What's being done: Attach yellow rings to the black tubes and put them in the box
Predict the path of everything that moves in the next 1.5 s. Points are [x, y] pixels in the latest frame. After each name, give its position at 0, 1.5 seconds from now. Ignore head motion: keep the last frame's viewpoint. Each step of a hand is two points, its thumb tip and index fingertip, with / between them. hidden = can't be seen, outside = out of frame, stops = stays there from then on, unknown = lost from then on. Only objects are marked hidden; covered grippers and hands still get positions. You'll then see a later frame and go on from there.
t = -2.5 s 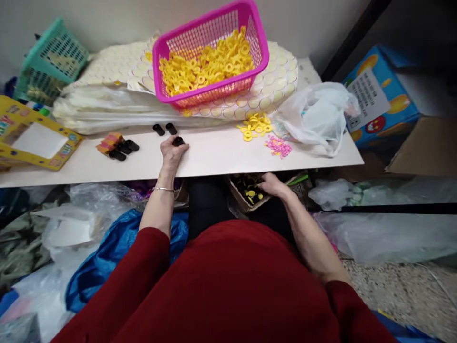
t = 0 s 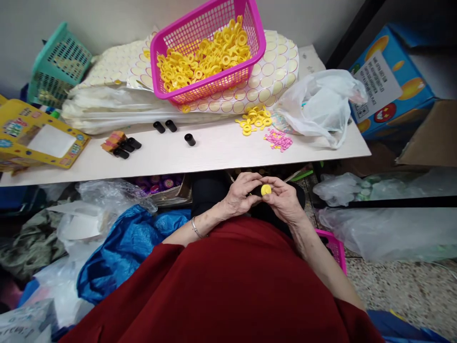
black tube with yellow cap: [266, 191] [272, 201]
left hand: [264, 199]/[268, 184] [280, 211]/[278, 186]
right hand: [260, 196]/[262, 181] [269, 205]/[269, 185]

